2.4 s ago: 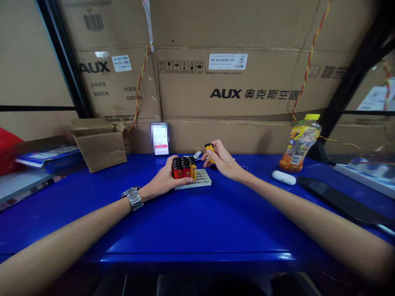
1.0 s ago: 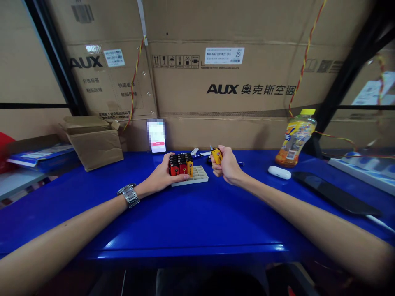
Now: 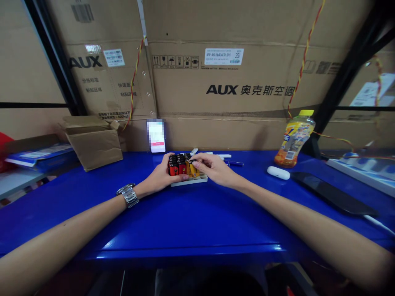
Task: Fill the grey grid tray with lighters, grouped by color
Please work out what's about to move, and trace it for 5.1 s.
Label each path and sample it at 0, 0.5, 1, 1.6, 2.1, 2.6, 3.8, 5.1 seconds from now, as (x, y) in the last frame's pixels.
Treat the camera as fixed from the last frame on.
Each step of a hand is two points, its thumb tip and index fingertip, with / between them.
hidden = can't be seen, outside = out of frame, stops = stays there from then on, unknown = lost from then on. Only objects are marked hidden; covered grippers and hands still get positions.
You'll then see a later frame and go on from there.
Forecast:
blue lighter: hidden hidden (215, 164) (214, 154) (220, 156) (220, 154) (202, 164) (196, 159)
left hand: (187, 177)/(179, 156) (187, 177)/(179, 155) (189, 176)/(174, 149) (188, 176)/(179, 155) (189, 182)/(182, 156) (188, 183)/(182, 157) (187, 189)/(188, 161) (186, 189)/(187, 160)
right hand: (194, 163)/(189, 163) (208, 152)/(203, 152) (217, 167)/(212, 164) (208, 155)/(209, 155) (217, 142)/(215, 157) (219, 145)/(220, 150) (203, 156)/(201, 158) (218, 160)/(210, 158)

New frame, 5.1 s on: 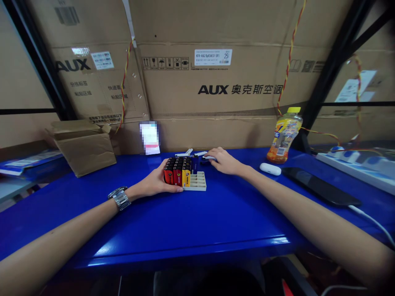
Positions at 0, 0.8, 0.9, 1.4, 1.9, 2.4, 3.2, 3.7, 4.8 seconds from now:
blue lighter: (206, 161) (207, 163) (207, 163) (210, 163) (209, 154) (212, 156) (209, 156) (196, 161) (193, 164)
left hand: (179, 189)/(180, 161) (181, 189)/(180, 158) (183, 188)/(179, 157) (180, 182)/(173, 156) (181, 182)/(173, 156) (183, 181)/(174, 156) (183, 182)/(174, 157) (182, 183)/(175, 156) (182, 186)/(175, 155)
right hand: (211, 159)/(204, 158) (213, 165)/(202, 160) (213, 166)/(204, 161) (209, 166)/(205, 163) (205, 149)/(204, 149) (211, 140)/(208, 157) (207, 143)/(206, 151) (197, 154)/(198, 155) (225, 166)/(222, 161)

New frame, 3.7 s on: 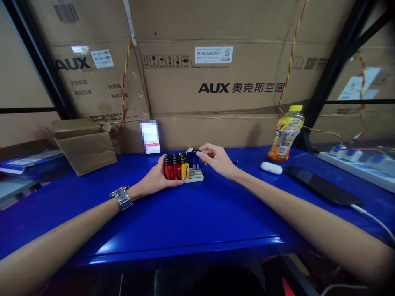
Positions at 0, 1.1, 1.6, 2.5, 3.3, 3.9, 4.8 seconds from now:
blue lighter: hidden (223, 160) (210, 156) (213, 156) (197, 164) (195, 165) (168, 161)
right hand: (197, 153)/(199, 154) (226, 166)/(223, 160) (208, 162)/(206, 159) (211, 145)/(212, 156) (199, 155)/(198, 158) (197, 157)/(196, 157) (207, 159)/(207, 159)

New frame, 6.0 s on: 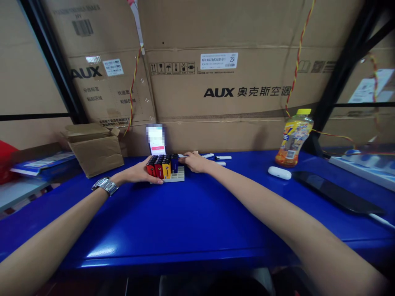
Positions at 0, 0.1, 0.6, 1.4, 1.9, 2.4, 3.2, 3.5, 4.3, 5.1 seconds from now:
grey grid tray: (168, 175) (168, 175) (172, 177) (188, 180) stops
blue lighter: hidden (187, 164) (202, 172) (211, 159) (215, 167) (217, 166) (217, 167) (217, 167) (197, 174) (196, 172)
left hand: (160, 182)/(163, 159) (160, 182)/(162, 159) (165, 183)/(167, 161) (179, 187)/(178, 161) (180, 186)/(179, 161) (180, 186)/(179, 161) stops
right hand: (187, 163)/(178, 162) (187, 165)/(182, 166) (210, 175)/(209, 171) (206, 161)/(211, 156) (210, 153)/(210, 164) (213, 151)/(211, 165) (215, 156)/(212, 159) (216, 156)/(212, 159) (200, 162)/(200, 163) (200, 164)/(199, 163)

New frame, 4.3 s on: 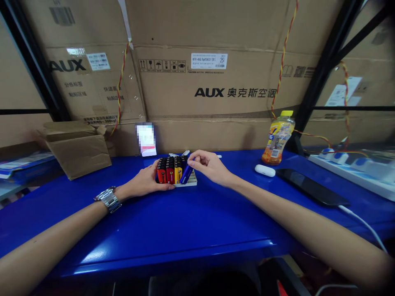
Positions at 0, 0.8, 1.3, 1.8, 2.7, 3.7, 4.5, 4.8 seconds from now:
right hand: (188, 161)/(189, 163) (189, 163)/(188, 162) (196, 159)/(190, 156) unknown

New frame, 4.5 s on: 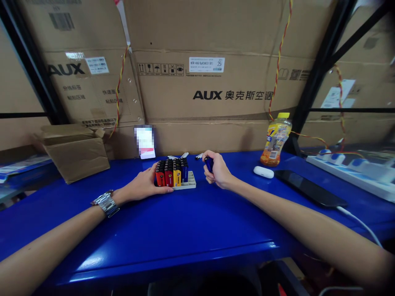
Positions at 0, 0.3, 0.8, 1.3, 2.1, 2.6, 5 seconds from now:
blue lighter: (209, 164) (209, 163) (197, 170) (184, 176) (168, 210) (191, 172) (187, 174)
right hand: (207, 153)/(204, 160) (207, 151)/(204, 160) (193, 157)/(194, 164) (186, 167)/(185, 168) (175, 209)/(164, 203) (186, 171)/(192, 166) (189, 160)/(180, 158)

